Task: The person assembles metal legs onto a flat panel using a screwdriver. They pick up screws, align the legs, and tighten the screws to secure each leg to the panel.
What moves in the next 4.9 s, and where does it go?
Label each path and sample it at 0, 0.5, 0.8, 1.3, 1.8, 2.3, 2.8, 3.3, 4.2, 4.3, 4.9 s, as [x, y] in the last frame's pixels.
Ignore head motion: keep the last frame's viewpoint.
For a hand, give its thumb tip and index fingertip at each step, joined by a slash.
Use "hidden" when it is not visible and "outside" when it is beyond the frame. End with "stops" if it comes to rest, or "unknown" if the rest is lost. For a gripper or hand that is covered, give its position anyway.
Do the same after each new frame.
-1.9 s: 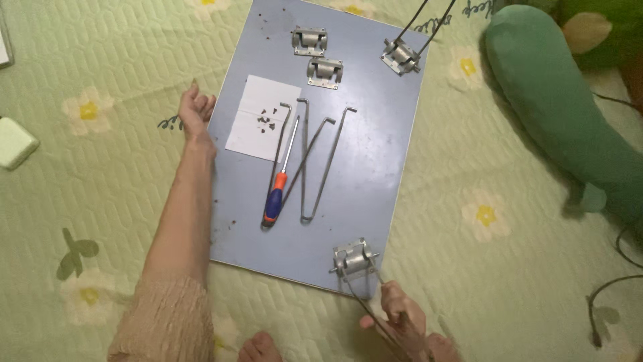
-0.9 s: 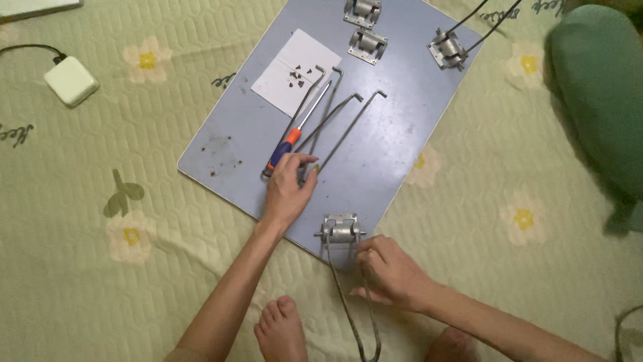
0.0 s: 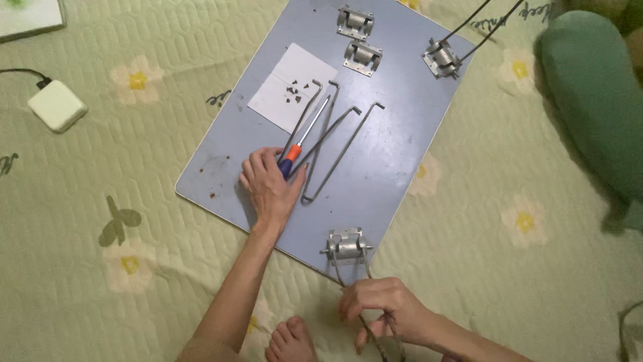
orange and blue screwdriver: [293, 153] [295, 146] [298, 149] [265, 162] [291, 149] [319, 171] [325, 176] [305, 168] [353, 189] [359, 192] [387, 271]
hinged metal hairpin leg: [367, 310] [367, 296] [368, 300] [378, 310] [373, 312] [371, 306] [369, 221] [352, 179] [319, 219] stops
left hand: [302, 169]/[279, 152] [296, 169]/[279, 159] [288, 170]/[278, 158] [259, 188]/[243, 182] [286, 178]/[270, 172] [314, 193]/[307, 175] [320, 198]/[313, 181] [303, 190]/[295, 175] [363, 211]/[356, 196] [370, 216]/[359, 202] [379, 264]/[401, 264]
right hand: [362, 344]/[354, 319] [361, 342]/[355, 304] [375, 343]/[357, 303] [403, 347]/[361, 308] [388, 285]/[348, 293] [370, 271]/[345, 280] [376, 213]/[347, 250] [380, 171]/[345, 210] [386, 194]/[380, 197] [386, 207]/[373, 209] [413, 286]/[407, 263]

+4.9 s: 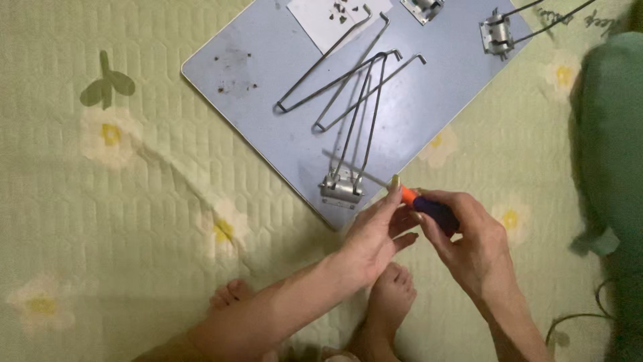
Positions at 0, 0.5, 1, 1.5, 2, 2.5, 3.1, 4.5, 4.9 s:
orange and blue screwdriver: [407, 195] [397, 215] [400, 219] [402, 215] [416, 229] [418, 223] [411, 223] [370, 186] [367, 186]
left hand: [394, 189]/[412, 200] [403, 202]/[422, 213] [406, 207]/[429, 219] [396, 205]/[415, 205] [405, 213]/[428, 215] [406, 211]/[428, 213] [400, 209]/[422, 209] [368, 198]/[369, 177] [379, 193]/[358, 174]
right hand: [424, 219]/[429, 196] [407, 238]/[408, 212] [407, 246]/[411, 218] [410, 249]/[406, 210] [425, 262]/[420, 229] [430, 255]/[421, 230] [424, 253]/[415, 227] [382, 157]/[374, 179] [385, 167]/[380, 205]

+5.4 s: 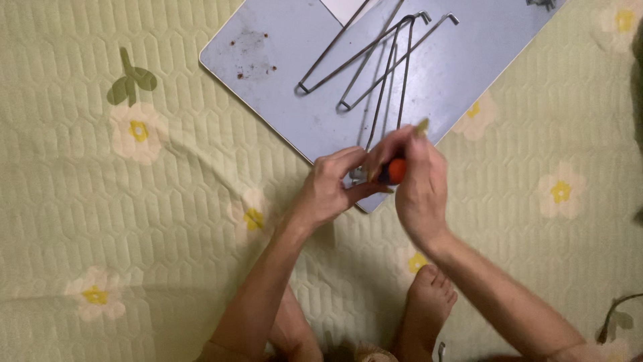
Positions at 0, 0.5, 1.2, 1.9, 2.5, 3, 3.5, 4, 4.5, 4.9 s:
orange and blue screwdriver: [383, 175] [378, 187] [390, 181] [370, 185] [368, 186] [383, 185] [390, 182] [383, 179] [382, 178] [385, 174]
left hand: [383, 187]/[377, 163] [383, 201]/[374, 171] [385, 191]/[368, 174] [374, 190]/[365, 171] [359, 197]/[365, 170] [394, 186]/[378, 168] [383, 189]/[367, 175] [371, 189]/[381, 164] stops
right hand: [414, 140]/[381, 164] [401, 181]/[403, 211] [396, 168]/[389, 175] [386, 182]/[370, 178] [365, 147]/[379, 199] [380, 168]/[385, 182] [378, 166]/[396, 160] [382, 196]/[391, 173] [372, 187]/[404, 177] [392, 191]/[390, 162]

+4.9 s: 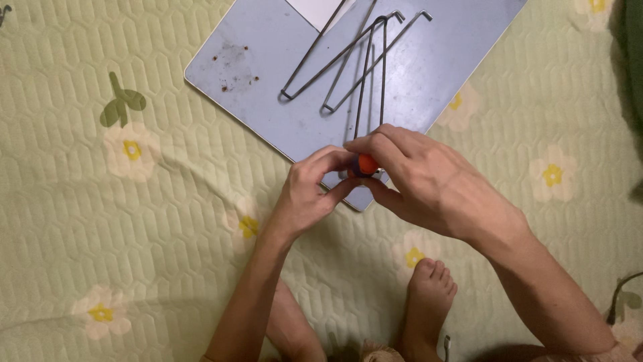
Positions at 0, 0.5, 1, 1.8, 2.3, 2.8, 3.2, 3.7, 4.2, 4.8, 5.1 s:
orange and blue screwdriver: [360, 168] [394, 164] [409, 57] [391, 17] [449, 86] [448, 224] [447, 228] [420, 210] [423, 218] [411, 206] [406, 219]
small dark screw: hidden [330, 139] outside outside hidden hidden hidden hidden hidden hidden hidden
left hand: [355, 182]/[358, 161] [379, 170]/[396, 146] [347, 21]/outside outside [346, 56]/[340, 38] [439, 206]/[457, 210] [441, 213]/[460, 217] [412, 198]/[439, 191] [370, 192]/[390, 205] [423, 213]/[410, 198] [417, 211]/[411, 206]
right hand: [364, 183]/[357, 154] [397, 177]/[415, 141] [425, 73]/[421, 59] [408, 18]/[403, 27] [474, 95]/[475, 88] [461, 238]/[469, 221] [456, 245]/[464, 225] [436, 217]/[445, 201] [469, 215]/[466, 248] [419, 199]/[424, 197] [417, 228]/[417, 236]

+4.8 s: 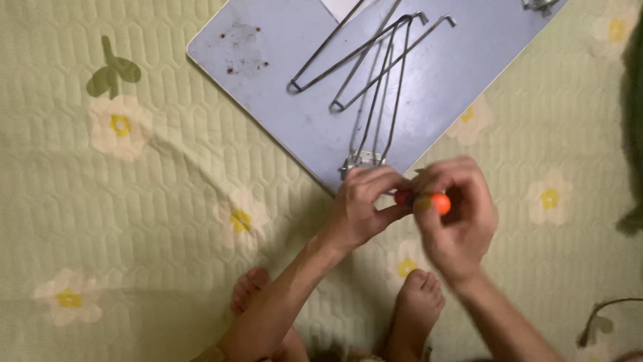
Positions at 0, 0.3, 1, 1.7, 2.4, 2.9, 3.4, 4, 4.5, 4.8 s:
orange and blue screwdriver: [406, 198] [398, 211] [411, 193] [397, 198] [404, 184] [392, 189] [406, 191] [420, 196] [407, 190] [409, 187]
left hand: [413, 206]/[403, 190] [407, 203]/[403, 197] [417, 207]/[410, 189] [399, 214]/[407, 198] [415, 189]/[403, 172] [402, 201]/[392, 180] [415, 202]/[414, 176] [422, 208]/[409, 187] [408, 200]/[408, 179] [414, 203]/[421, 170]
right hand: [422, 192]/[424, 190] [414, 222]/[409, 230] [419, 180]/[448, 170] [416, 219]/[398, 184] [397, 189]/[429, 168] [403, 211]/[402, 156] [407, 199]/[421, 179] [422, 201]/[450, 184] [415, 212]/[432, 174] [427, 191]/[440, 176]

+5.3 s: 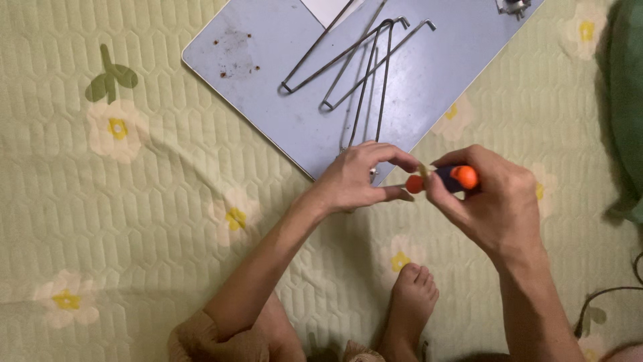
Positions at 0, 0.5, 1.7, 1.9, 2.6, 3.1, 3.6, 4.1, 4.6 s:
orange and blue screwdriver: [417, 184] [498, 122] outside outside [443, 28] [491, 78] [458, 90] [453, 137] [478, 144]
hinged metal hairpin leg: [372, 88] [372, 88] [372, 88] [372, 88] [372, 88] [372, 88] [372, 88] [376, 72] [395, 108]
small dark screw: hidden [371, 121] outside outside hidden hidden hidden hidden hidden
left hand: [407, 198]/[413, 166] [375, 141]/[374, 112] outside outside outside [279, 142]/[253, 135] [327, 128]/[318, 114] [392, 68]/[370, 59] [413, 124]/[402, 134]
right hand: [429, 171]/[445, 162] [564, 107]/[557, 114] outside outside [478, 34]/[456, 47] [473, 68]/[472, 90] [446, 77]/[448, 97] [438, 127]/[441, 147] [461, 132]/[458, 157]

